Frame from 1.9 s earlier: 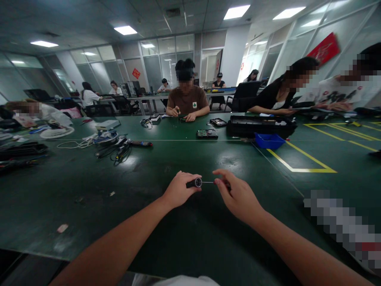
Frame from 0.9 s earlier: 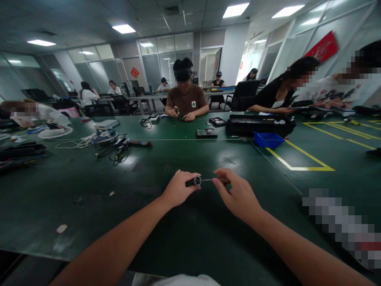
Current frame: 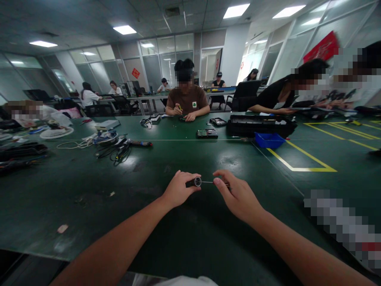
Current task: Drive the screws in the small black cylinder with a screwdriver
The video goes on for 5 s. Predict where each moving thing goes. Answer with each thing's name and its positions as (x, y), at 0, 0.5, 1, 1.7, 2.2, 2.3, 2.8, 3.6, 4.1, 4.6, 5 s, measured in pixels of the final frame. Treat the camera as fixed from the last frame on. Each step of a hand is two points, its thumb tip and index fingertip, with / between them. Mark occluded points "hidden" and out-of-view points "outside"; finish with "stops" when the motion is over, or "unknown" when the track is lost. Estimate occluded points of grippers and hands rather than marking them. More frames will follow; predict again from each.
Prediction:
small red-handled screwdriver: (216, 183) (216, 182) (216, 182) (216, 180) (217, 180) (217, 180) (218, 181) (217, 180) (217, 180) (222, 174) (219, 174)
right hand: (215, 180)/(212, 176) (215, 181)/(211, 173) (217, 180)/(213, 172) (217, 178)/(216, 176) (218, 177)/(215, 176) (218, 176)/(214, 176) (220, 175)/(215, 171) (218, 177)/(215, 174) (220, 177)/(217, 173) (228, 165)/(224, 169) (223, 168)/(221, 172)

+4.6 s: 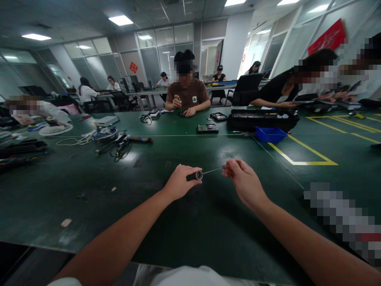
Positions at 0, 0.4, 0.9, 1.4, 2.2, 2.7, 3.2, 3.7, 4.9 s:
small red-handled screwdriver: (222, 168) (219, 168) (218, 171) stops
right hand: (229, 159)/(224, 163) (224, 162)/(221, 166) (220, 166)/(219, 169) (222, 169)/(217, 165) (221, 170)/(217, 165) (218, 170)/(218, 168) (222, 168)/(217, 172) (220, 170)/(216, 167) (218, 166)/(222, 177)

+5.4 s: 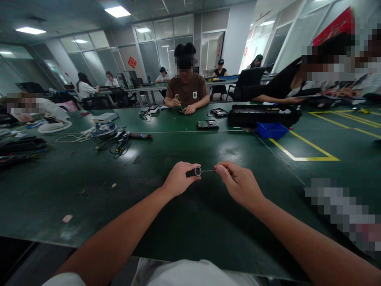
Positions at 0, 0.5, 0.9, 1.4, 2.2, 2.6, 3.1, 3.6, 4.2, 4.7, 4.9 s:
small red-handled screwdriver: (215, 171) (217, 172) (217, 171) (217, 170) (221, 165) (219, 165) (217, 169) stops
right hand: (218, 168)/(214, 169) (219, 167)/(214, 164) (219, 167)/(214, 161) (221, 164)/(216, 158) (226, 158)/(222, 160) (224, 159)/(220, 161) (218, 168)/(216, 168) (220, 166)/(215, 164) (221, 166)/(217, 164) (222, 163)/(217, 168) (221, 164)/(217, 162)

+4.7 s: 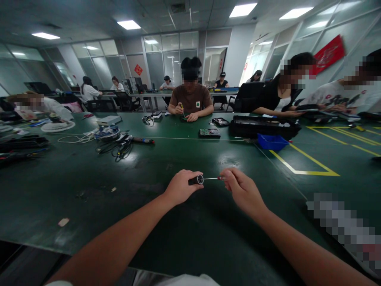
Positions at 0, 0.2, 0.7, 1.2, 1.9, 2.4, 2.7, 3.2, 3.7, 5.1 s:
right hand: (225, 173)/(220, 177) (224, 174)/(220, 171) (225, 172)/(221, 174) (225, 172)/(219, 174) (231, 166)/(227, 170) (226, 172)/(223, 174) (227, 171)/(224, 174) (223, 175)/(221, 177) stops

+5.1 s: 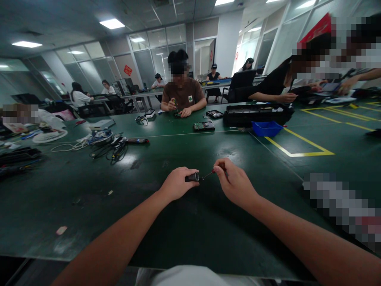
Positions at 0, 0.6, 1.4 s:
small black cylinder with silver rim: (192, 177) (184, 168) (197, 177)
left hand: (198, 184)/(200, 173) (194, 168)/(192, 168) (205, 182)/(202, 179)

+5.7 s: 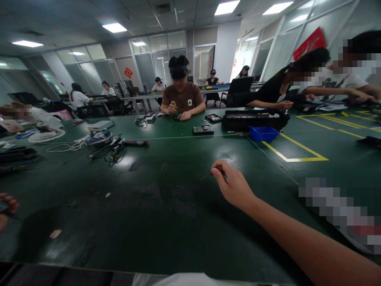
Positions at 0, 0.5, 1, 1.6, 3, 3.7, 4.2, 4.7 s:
small black cylinder with silver rim: hidden (107, 166) (190, 174) (190, 177) stops
right hand: (213, 170)/(211, 171) (210, 173)/(208, 169) (212, 172)/(212, 173) (216, 174)/(213, 169) (213, 174)/(209, 174) (212, 177)/(208, 171) (221, 163)/(217, 168) (219, 165)/(217, 167)

